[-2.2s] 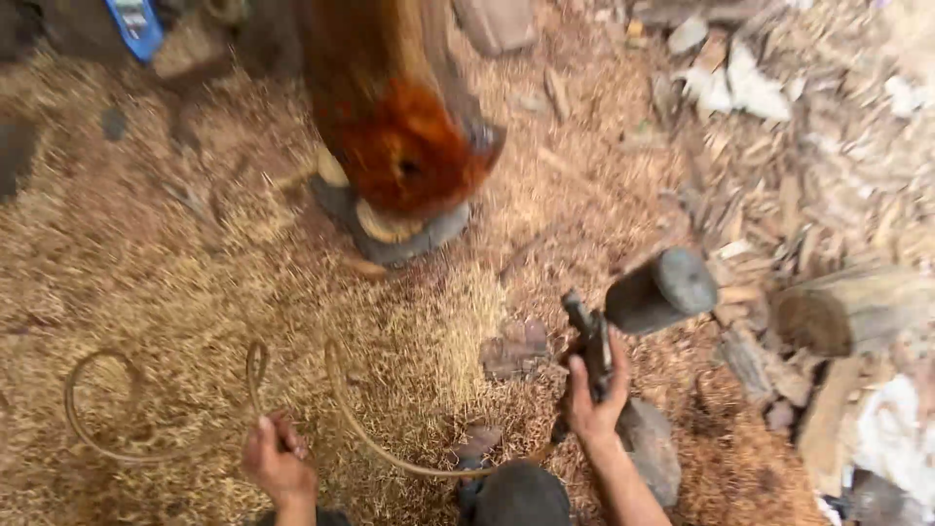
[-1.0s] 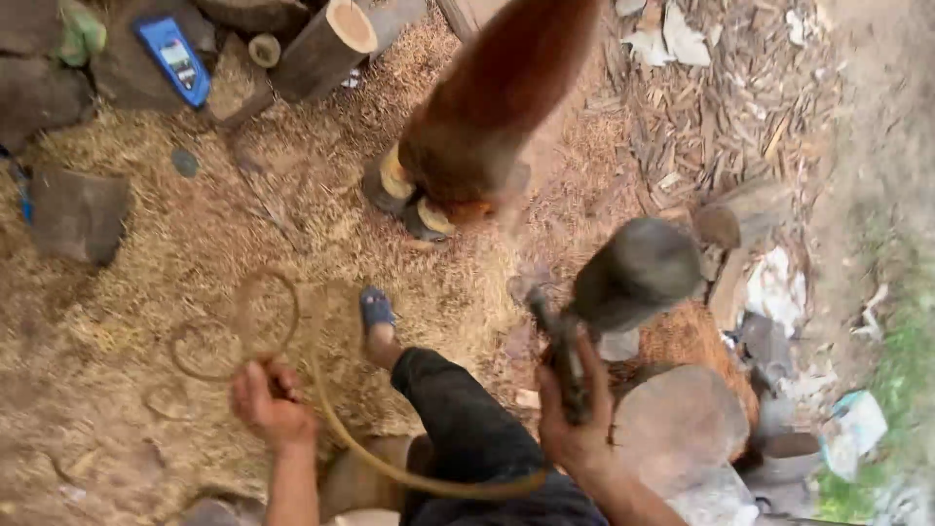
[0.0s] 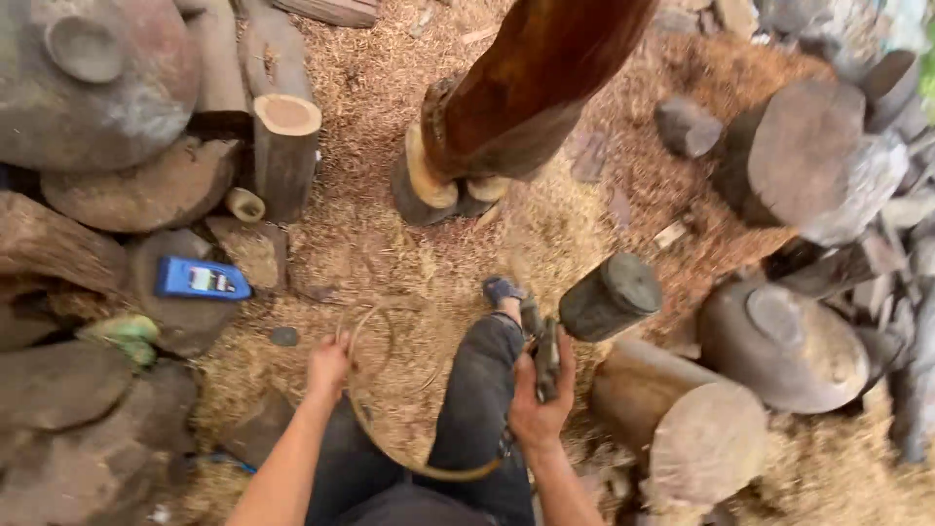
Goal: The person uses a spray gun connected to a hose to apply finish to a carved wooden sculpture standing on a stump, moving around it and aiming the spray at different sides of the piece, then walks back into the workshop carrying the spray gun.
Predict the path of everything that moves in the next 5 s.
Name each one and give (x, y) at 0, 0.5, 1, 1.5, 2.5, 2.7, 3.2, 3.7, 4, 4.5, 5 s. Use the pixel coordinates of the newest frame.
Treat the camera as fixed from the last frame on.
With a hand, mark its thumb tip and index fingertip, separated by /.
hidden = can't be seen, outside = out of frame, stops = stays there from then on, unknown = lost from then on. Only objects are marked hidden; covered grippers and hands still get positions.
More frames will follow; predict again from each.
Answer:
metal spray gun with paint cup: (562, 329) (569, 358) (385, 278) (342, 193) (401, 297) (383, 282) (414, 309) (380, 287) (384, 267) (371, 269) (382, 248)
yellowish air hose: (362, 416) (340, 424) (214, 387) (169, 318) (327, 291) (324, 284) stops
left hand: (349, 343)/(355, 355) (331, 377)/(322, 380) (198, 305)/(188, 301) (155, 238)/(148, 237) (345, 234)/(349, 211) (357, 232)/(358, 212) (354, 218)/(357, 199) (354, 214)/(354, 198) (345, 210)/(345, 195) stops
right hand: (524, 361)/(557, 331) (525, 380)/(570, 365) (348, 301)/(381, 281) (297, 210)/(327, 200) (370, 300)/(403, 304) (356, 291)/(379, 287) (385, 320)/(401, 316) (362, 294)/(383, 299) (361, 275)/(380, 267) (353, 274)/(368, 280) (368, 252)/(386, 247)

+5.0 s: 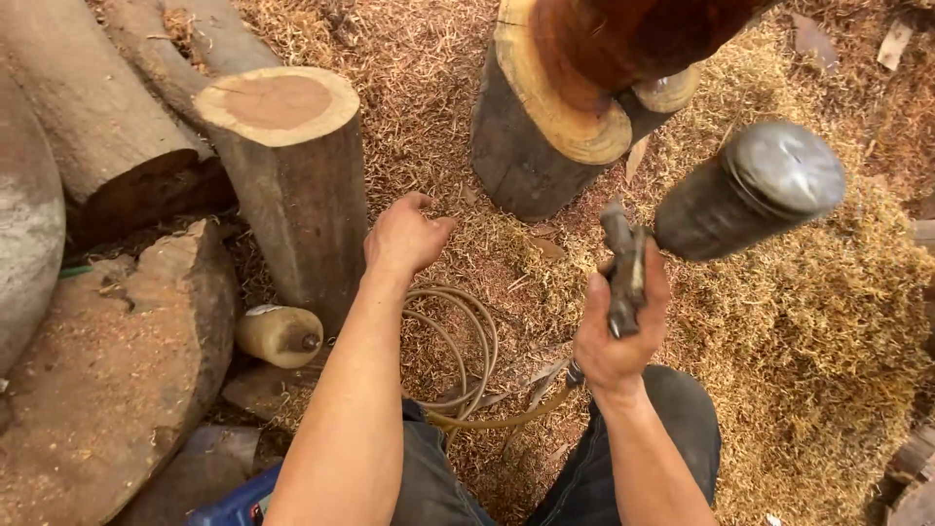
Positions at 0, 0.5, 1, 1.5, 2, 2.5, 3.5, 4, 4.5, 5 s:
metal spray gun with paint cup: (640, 251) (618, 249) (631, 247) (621, 292) outside (795, 324) outside (840, 284) (878, 243) outside
left hand: (449, 223)/(424, 198) (447, 224)/(420, 197) (449, 219)/(425, 193) (453, 213)/(427, 190) (455, 211)/(432, 187) (466, 205)/(444, 189) (486, 208)/(456, 184) (498, 209)/(466, 187) (594, 276)/(552, 234) (794, 501)/(772, 467)
right hand: (600, 279)/(654, 243) (568, 278)/(615, 241) (566, 276)/(640, 234) (575, 335)/(631, 292) (931, 443)/outside (756, 372)/(791, 322) (916, 416)/outside (794, 324)/(841, 279) (849, 278)/(879, 227) outside

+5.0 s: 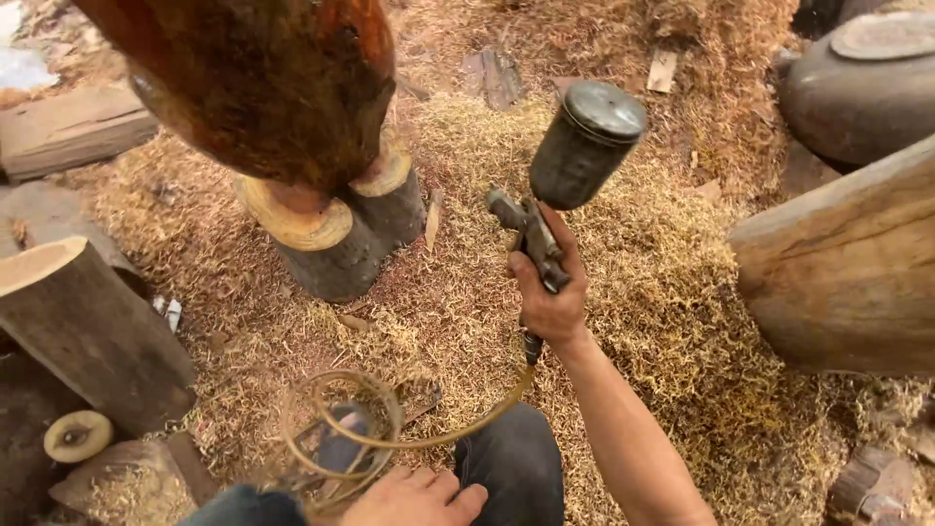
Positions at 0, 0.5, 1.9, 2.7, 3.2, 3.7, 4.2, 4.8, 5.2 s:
metal spray gun with paint cup: (541, 219) (534, 266) (524, 92) outside outside hidden hidden hidden hidden
yellowish air hose: (358, 435) (402, 389) (562, 348) hidden hidden hidden outside outside outside
left hand: (458, 525)/(472, 495) (490, 482)/(480, 441) (480, 377)/(502, 358) unknown
right hand: (515, 258)/(538, 212) (513, 320)/(537, 270) (485, 193)/(532, 78) (511, 100)/outside unknown

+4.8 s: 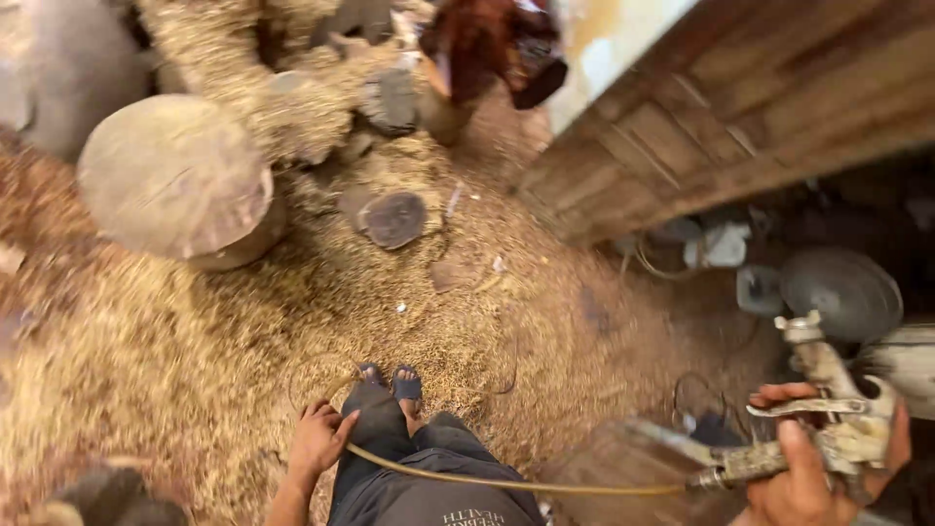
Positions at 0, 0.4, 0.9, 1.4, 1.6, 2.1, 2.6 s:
metal spray gun with paint cup: (847, 416) (842, 513) (826, 495) outside outside (931, 488) outside
yellowish air hose: (453, 476) (433, 471) (475, 452) (588, 424) (589, 419) (641, 391) (810, 326)
left hand: (357, 416)/(341, 429) (359, 357)/(336, 379) (422, 361)/(397, 378) (574, 331)/(547, 332) (586, 334)/(563, 331) (651, 329)/(646, 330) (855, 365)/(842, 361)
right hand: (796, 420)/(869, 392) outside/(790, 505) (786, 506)/(815, 489) outside outside (903, 483)/(934, 494) (934, 389)/outside

